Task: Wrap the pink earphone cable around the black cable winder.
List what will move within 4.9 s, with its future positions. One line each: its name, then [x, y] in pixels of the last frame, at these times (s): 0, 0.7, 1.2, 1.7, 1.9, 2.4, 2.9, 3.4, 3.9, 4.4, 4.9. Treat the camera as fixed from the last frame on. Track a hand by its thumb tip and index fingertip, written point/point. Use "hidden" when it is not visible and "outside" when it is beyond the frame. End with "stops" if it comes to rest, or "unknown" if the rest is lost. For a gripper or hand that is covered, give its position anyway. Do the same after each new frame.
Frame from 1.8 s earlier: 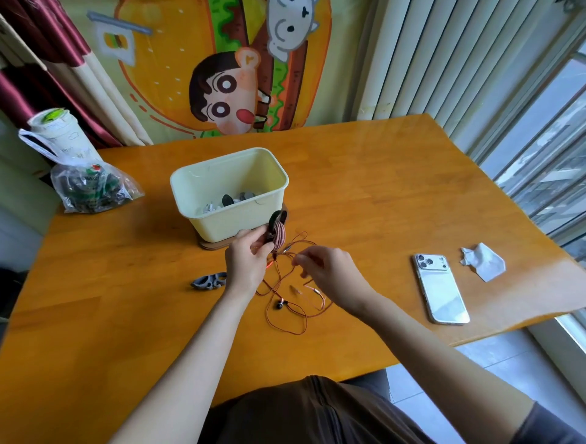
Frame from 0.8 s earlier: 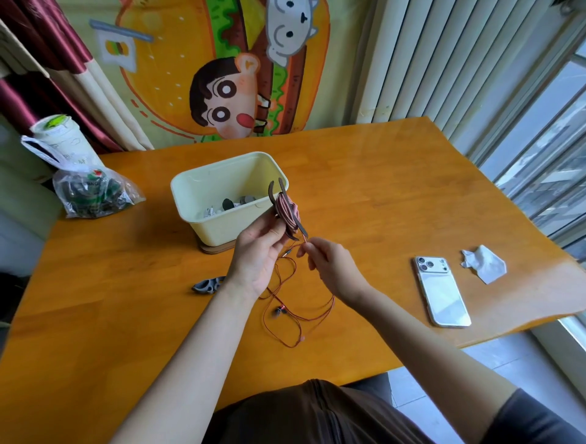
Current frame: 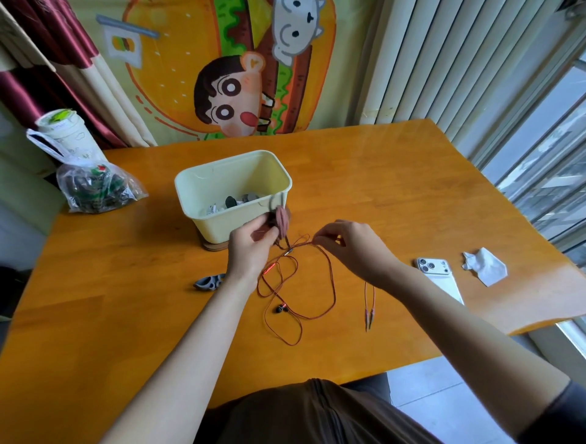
black cable winder: [280, 222] [309, 251] [302, 221] [298, 228] [309, 252] [315, 257] [312, 241] [306, 242] [304, 242] [304, 240] [302, 234]
pink earphones: [283, 222] [312, 254] [304, 223] [302, 233] [311, 261] [318, 263] [314, 235] [311, 236] [308, 233] stops
left hand: [274, 230]/[276, 209] [301, 258]/[310, 235] [301, 232]/[309, 213] [290, 240]/[291, 220] [298, 259]/[309, 237] [303, 258]/[314, 225] [308, 242]/[318, 238] [298, 236]/[316, 221] [295, 237]/[312, 225] [298, 234]/[313, 219] [295, 229]/[312, 213]
right hand: [314, 237]/[311, 237] [330, 224]/[327, 224] [316, 231]/[306, 235] [299, 255]/[292, 255] [316, 248]/[313, 249] [322, 241]/[328, 248] [327, 233]/[330, 241] [318, 235]/[328, 239] [314, 239]/[324, 242] [313, 232]/[320, 239] [320, 228]/[325, 228]

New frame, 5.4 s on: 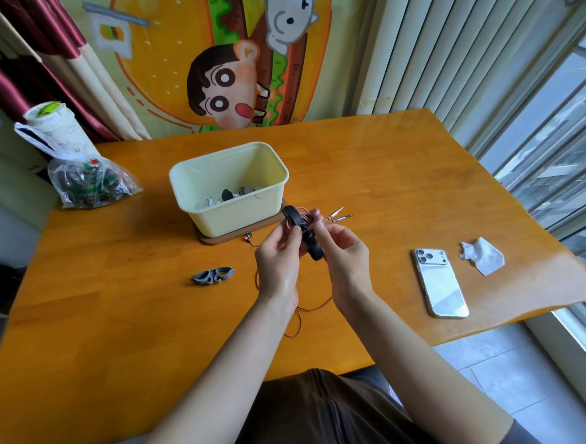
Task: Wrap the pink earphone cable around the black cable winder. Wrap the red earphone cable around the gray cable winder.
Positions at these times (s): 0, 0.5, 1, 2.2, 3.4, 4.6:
black cable winder: [303, 233] [302, 237] [292, 232] [259, 210] [240, 186] [245, 189]
pink earphones: [309, 223] [309, 228] [298, 225] [269, 207] [240, 189] [244, 192]
red earphones: [303, 308] [303, 308] [303, 308] [303, 308] [303, 308] [295, 287]
left hand: [297, 227]/[306, 213] [293, 234]/[305, 216] [284, 229]/[299, 213] [254, 210]/[258, 195] [225, 229]/[232, 222] [258, 243]/[265, 243]
right hand: [315, 222]/[313, 231] [317, 230]/[323, 241] [302, 228]/[306, 230] [267, 215]/[281, 209] [245, 176]/[248, 176] [290, 232]/[285, 229]

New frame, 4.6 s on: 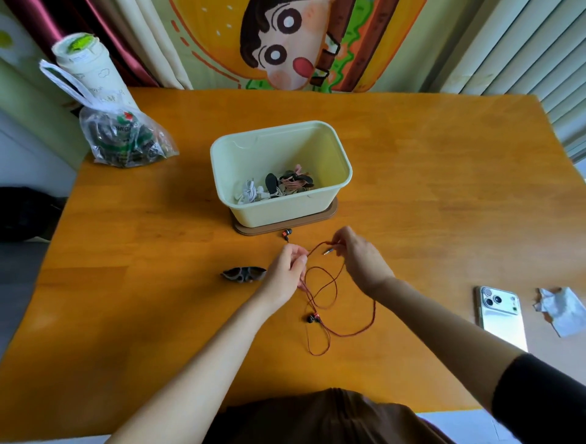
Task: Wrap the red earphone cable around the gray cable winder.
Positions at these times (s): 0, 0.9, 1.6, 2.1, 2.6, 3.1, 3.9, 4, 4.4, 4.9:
red earphones: [328, 295] [325, 249] [410, 208] [409, 242] [399, 240] [400, 232] [403, 230] [403, 230] [397, 237] [408, 233]
gray cable winder: [244, 274] [244, 274] [244, 274] [244, 274] [253, 274] [315, 279] [334, 254] [333, 254] [324, 249] [343, 271]
left hand: [302, 254]/[309, 255] [264, 243]/[261, 231] [354, 250]/[358, 273] [343, 267]/[341, 286] [247, 289]/[262, 264] [323, 268]/[325, 270] [322, 253]/[341, 251] [321, 250]/[340, 249] [314, 237]/[330, 245] [331, 257]/[350, 269]
right hand: [341, 245]/[334, 239] [385, 197]/[384, 191] [555, 135]/[547, 118] [343, 257]/[330, 256] [330, 291]/[327, 285] [316, 234]/[306, 235] [342, 245]/[341, 249] [344, 245]/[343, 248] [353, 261]/[345, 266] [366, 240]/[364, 238]

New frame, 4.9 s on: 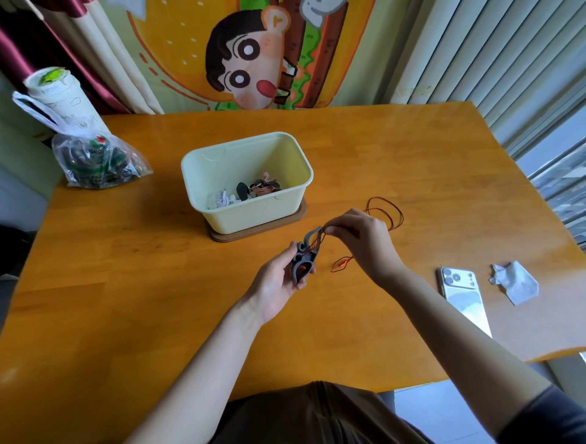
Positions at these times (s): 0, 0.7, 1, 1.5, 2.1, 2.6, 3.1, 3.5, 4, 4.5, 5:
red earphones: [369, 224] [370, 224] [372, 224] [372, 223] [357, 237] [354, 244] [355, 250] [373, 226] [370, 229] [330, 235] [364, 228]
gray cable winder: [306, 255] [310, 253] [313, 248] [308, 248] [303, 248] [309, 254] [312, 255] [296, 221] [296, 236] [320, 259] [319, 228]
left hand: [296, 246]/[314, 255] [299, 241]/[321, 247] [304, 243]/[318, 237] [306, 245]/[308, 240] [299, 239]/[303, 236] [305, 244]/[312, 241] [309, 248]/[317, 245] [290, 221]/[296, 215] [290, 235]/[291, 229] [315, 252]/[319, 246] [310, 227]/[317, 218]
right hand: [325, 227]/[324, 226] [325, 219]/[324, 232] [326, 215]/[323, 228] [327, 220]/[327, 220] [323, 234]/[321, 230] [323, 232]/[319, 228] [325, 219]/[327, 232] [308, 237]/[309, 259] [302, 257]/[295, 269] [339, 220]/[338, 225] [324, 236]/[327, 254]

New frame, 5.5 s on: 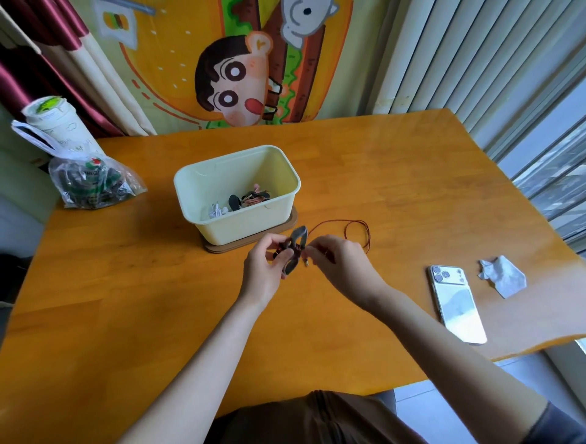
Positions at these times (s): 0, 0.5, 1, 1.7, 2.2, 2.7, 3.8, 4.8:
red earphones: [334, 230] [321, 238] [318, 251] [310, 246] [305, 243] [305, 258] [312, 253] [295, 250]
gray cable winder: [294, 250] [316, 240] [290, 251] [298, 228] [290, 233] [293, 246] [313, 252] [285, 247]
left hand: [290, 248]/[292, 241] [310, 240]/[314, 230] [287, 250]/[288, 245] [292, 228]/[297, 219] [285, 233]/[286, 228] [289, 242]/[284, 240] [305, 249]/[314, 240] [282, 243]/[279, 240]
right hand: [307, 247]/[304, 257] [323, 234]/[324, 248] [302, 250]/[301, 262] [315, 235]/[310, 255] [313, 253]/[300, 265] [310, 266]/[316, 284] [323, 238]/[326, 247] [310, 262]/[301, 268]

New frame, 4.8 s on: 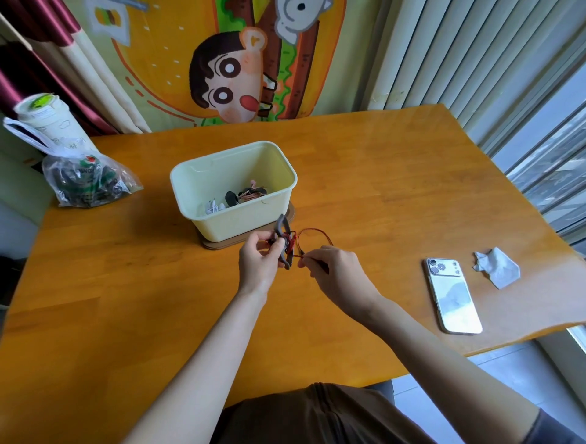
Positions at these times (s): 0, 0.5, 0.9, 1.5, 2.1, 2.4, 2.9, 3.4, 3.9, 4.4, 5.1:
red earphones: [293, 244] [321, 263] [313, 238] [318, 271] [300, 234] [292, 257] [319, 272] [309, 235] [277, 222] [293, 240] [322, 264]
gray cable winder: [283, 242] [313, 264] [309, 237] [306, 270] [295, 229] [283, 250] [313, 274] [307, 232] [271, 221] [286, 236] [318, 261]
left hand: [280, 238]/[276, 235] [311, 261]/[313, 256] [304, 237]/[308, 229] [301, 268]/[303, 263] [293, 230]/[293, 221] [281, 250]/[280, 245] [311, 270]/[312, 263] [300, 233]/[305, 221] [268, 221]/[272, 215] [282, 234]/[281, 228] [316, 258]/[318, 250]
right hand: [308, 256]/[299, 262] [338, 223]/[334, 228] [320, 248]/[320, 263] [333, 244]/[325, 252] [311, 265]/[309, 276] [310, 257]/[310, 266] [352, 224]/[345, 233] [349, 231]/[340, 242] [312, 259]/[302, 268] [319, 249]/[308, 257] [335, 227]/[329, 230]

